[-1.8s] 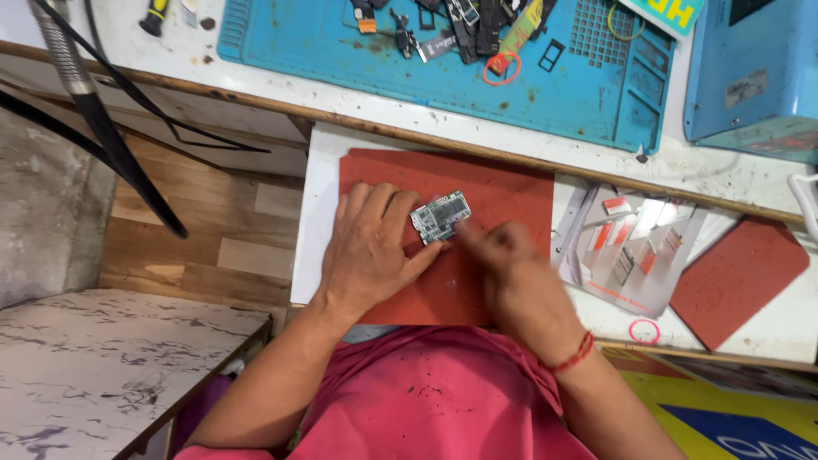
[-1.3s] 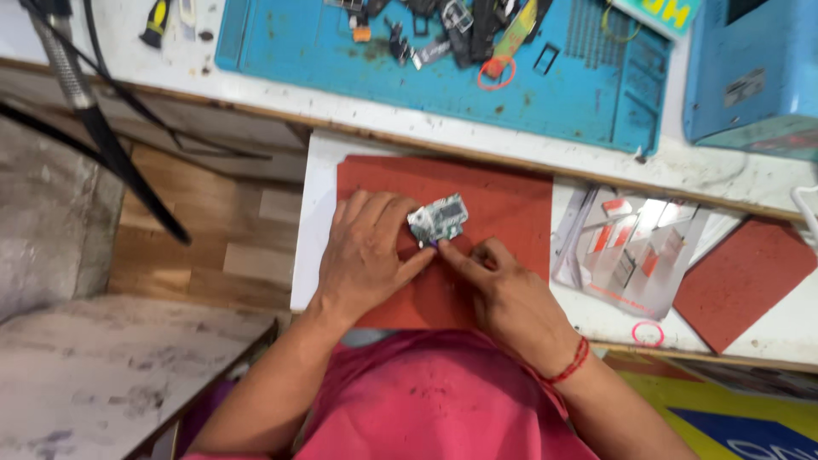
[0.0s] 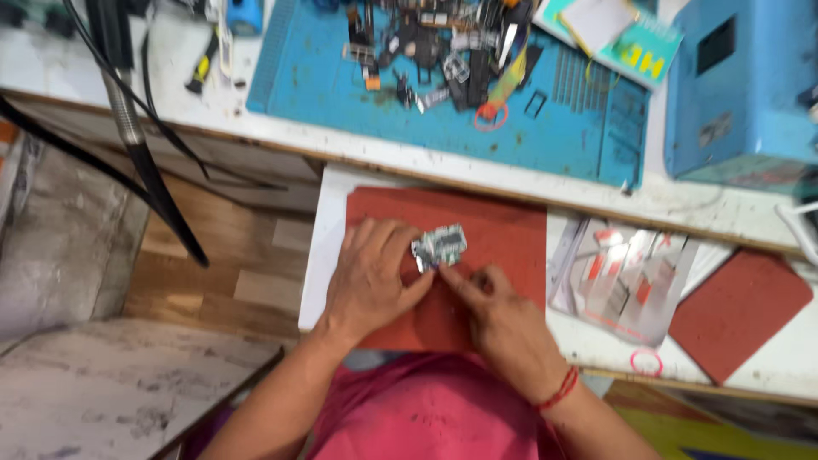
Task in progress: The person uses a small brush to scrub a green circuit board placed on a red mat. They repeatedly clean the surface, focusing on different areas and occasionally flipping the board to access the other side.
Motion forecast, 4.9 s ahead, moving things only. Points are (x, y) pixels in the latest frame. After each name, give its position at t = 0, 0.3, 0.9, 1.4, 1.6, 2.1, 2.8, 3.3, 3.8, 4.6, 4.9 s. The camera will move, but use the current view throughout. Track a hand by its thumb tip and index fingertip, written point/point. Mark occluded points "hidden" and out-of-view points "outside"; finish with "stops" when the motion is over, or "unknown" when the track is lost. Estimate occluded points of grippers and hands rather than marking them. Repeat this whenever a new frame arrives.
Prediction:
small green circuit board: (438, 247) (438, 250) (441, 259) (441, 259) (441, 259) (443, 248) (443, 244) (445, 244) (444, 240) (414, 269) (414, 269)
purple-necked toothbrush: (442, 266) (457, 245) (473, 255) (464, 240) (457, 257) (470, 248) (481, 237) (475, 236) (457, 252) (435, 260) (468, 249)
left hand: (429, 272)/(417, 233) (455, 288)/(442, 256) (330, 174)/(330, 142) (531, 355)/(536, 337) (528, 370)/(537, 354) (437, 284)/(422, 233) (437, 273)/(421, 231) (439, 275)/(422, 233) (436, 270)/(416, 230) (526, 443)/(523, 403) (547, 423)/(538, 362)
right hand: (480, 310)/(444, 264) (487, 286)/(458, 244) (504, 296)/(481, 249) (493, 279)/(469, 239) (487, 293)/(460, 249) (491, 294)/(462, 257) (502, 287)/(475, 242) (501, 295)/(467, 251) (490, 293)/(460, 252) (473, 295)/(442, 259) (493, 282)/(472, 247)

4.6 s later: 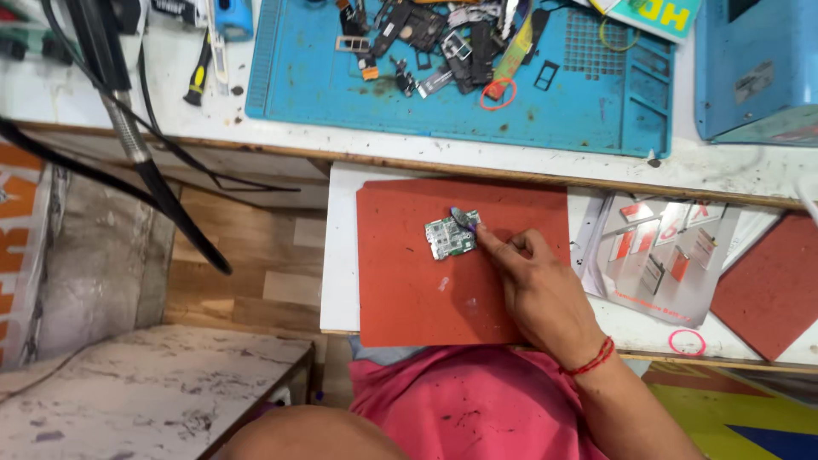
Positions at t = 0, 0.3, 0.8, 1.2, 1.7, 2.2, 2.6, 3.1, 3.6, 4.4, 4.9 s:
small green circuit board: (454, 235) (454, 235) (494, 205) (483, 214) (489, 208) (489, 206) (485, 208) (487, 210) stops
purple-necked toothbrush: (476, 227) (511, 217) (498, 231) (515, 208) (501, 216) (486, 226) (517, 205) (507, 224) (487, 236) (505, 222) (519, 209)
left hand: (584, 396)/(580, 358) (607, 379)/(597, 319) (484, 237)/(479, 179) (482, 239)/(457, 204) (478, 236)/(463, 196) (475, 236)/(462, 190) (477, 235)/(462, 195) (478, 238)/(464, 198) (473, 241)/(460, 201) (475, 248)/(458, 202) (476, 249)/(459, 206)
right hand: (513, 265)/(483, 227) (535, 252)/(515, 215) (536, 274)/(506, 227) (533, 259)/(506, 214) (533, 256)/(500, 216) (535, 264)/(499, 217) (540, 254)/(514, 212) (533, 270)/(503, 227) (534, 273)/(498, 224) (538, 261)/(506, 221) (543, 258)/(515, 214)

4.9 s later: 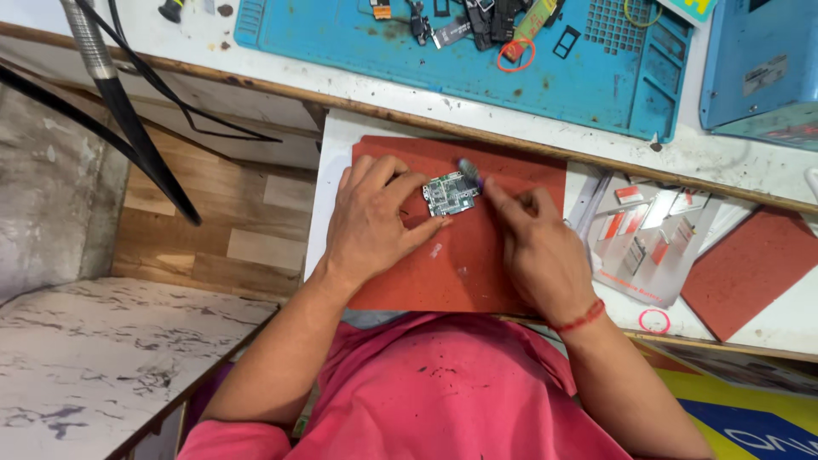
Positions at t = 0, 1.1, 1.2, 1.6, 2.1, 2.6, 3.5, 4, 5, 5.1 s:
small green circuit board: (451, 193) (455, 189) (453, 190) (453, 186) (451, 187) (453, 193) (459, 191) (451, 189) (431, 207) (426, 213)
purple-necked toothbrush: (483, 184) (462, 207) (477, 192) (484, 184) (479, 171) (481, 181) (461, 211) (484, 228) (402, 237) (414, 251)
left hand: (442, 226)/(424, 182) (443, 218)/(426, 177) (444, 220)/(427, 179) (443, 215)/(427, 176) (444, 215)/(427, 172) (443, 223)/(429, 177) (446, 222)/(432, 169) (436, 212)/(432, 173) (410, 249)/(398, 227) (414, 269)/(410, 250)
right hand: (508, 232)/(479, 189) (502, 239)/(473, 200) (504, 243)/(472, 202) (514, 230)/(484, 185) (502, 221)/(473, 185) (501, 221)/(476, 180) (499, 236)/(471, 198) (493, 256)/(488, 220) (448, 227)/(451, 192) (451, 228)/(448, 197)

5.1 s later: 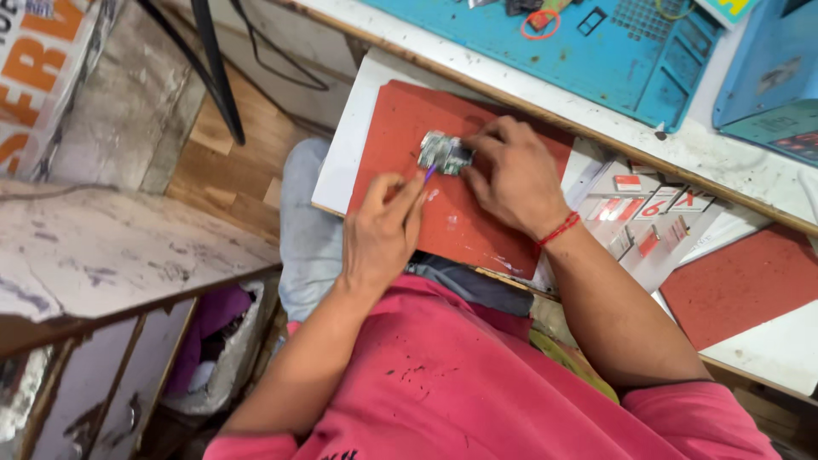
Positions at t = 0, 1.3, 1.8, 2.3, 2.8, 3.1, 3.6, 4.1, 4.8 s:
small green circuit board: (445, 153) (441, 153) (438, 147) (440, 144) (442, 148) (442, 150) (431, 141) (435, 147) (428, 136)
purple-necked toothbrush: (426, 178) (437, 183) (426, 185) (429, 172) (423, 167) (413, 161) (441, 162) (438, 161) (424, 172)
left hand: (422, 197)/(422, 176) (417, 205)/(428, 179) (410, 202)/(422, 177) (406, 196)/(415, 173) (408, 194)/(417, 169) (406, 183)/(410, 159) (416, 190)/(430, 162) (421, 188)/(423, 162) (392, 214)/(419, 171)
right hand: (467, 174)/(469, 142) (466, 171)/(465, 142) (467, 162)/(464, 132) (467, 160)/(463, 131) (467, 168)/(462, 130) (460, 160)/(464, 132) (455, 165)/(457, 129) (453, 168)/(461, 123) (443, 161)/(438, 132)

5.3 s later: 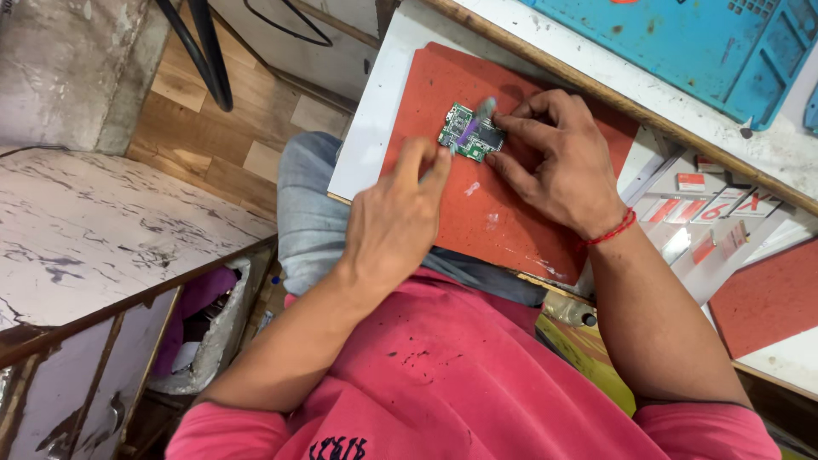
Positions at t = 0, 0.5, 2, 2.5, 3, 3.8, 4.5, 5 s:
small green circuit board: (470, 134) (482, 140) (480, 134) (482, 120) (487, 128) stops
purple-necked toothbrush: (455, 146) (423, 152) (433, 133) (451, 166) (449, 147) (447, 162) (430, 143) (432, 151)
left hand: (433, 180)/(443, 151) (401, 189)/(416, 159) (408, 173)/(425, 136) (414, 201)/(442, 168) (414, 181)/(438, 144) (407, 204)/(437, 162) (400, 187)/(421, 148) (395, 196)/(422, 152)
right hand: (494, 160)/(498, 119) (505, 160)/(511, 123) (503, 156)/(508, 123) (510, 144)/(512, 106) (517, 142)/(514, 107) (516, 142)/(510, 109) stops

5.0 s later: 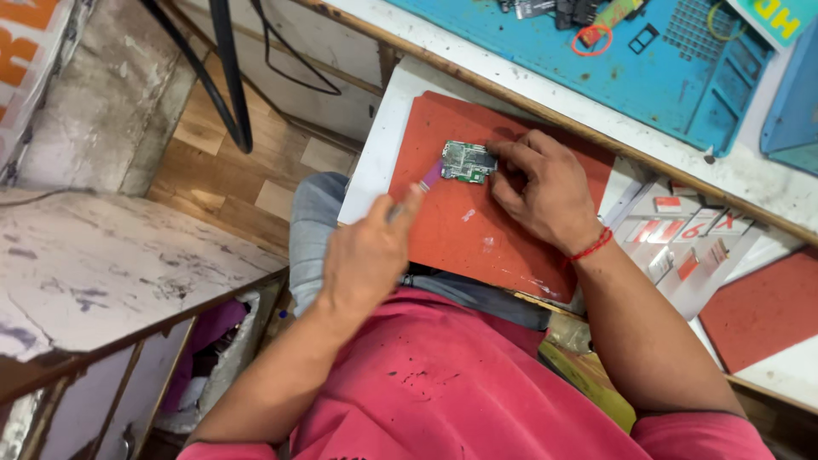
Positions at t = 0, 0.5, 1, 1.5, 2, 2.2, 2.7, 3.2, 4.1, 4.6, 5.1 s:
purple-necked toothbrush: (423, 185) (414, 181) (442, 197) (444, 198) (450, 194) (446, 184) (443, 193) (433, 189) (406, 161) (406, 163) (420, 184)
left hand: (391, 226)/(413, 186) (389, 224)/(407, 186) (413, 230)/(436, 197) (407, 235)/(435, 197) (414, 230)/(442, 193) (411, 217)/(437, 182) (408, 225)/(436, 191) (409, 225)/(427, 189) (390, 195)/(400, 167) (385, 201)/(397, 168) (392, 225)/(410, 189)

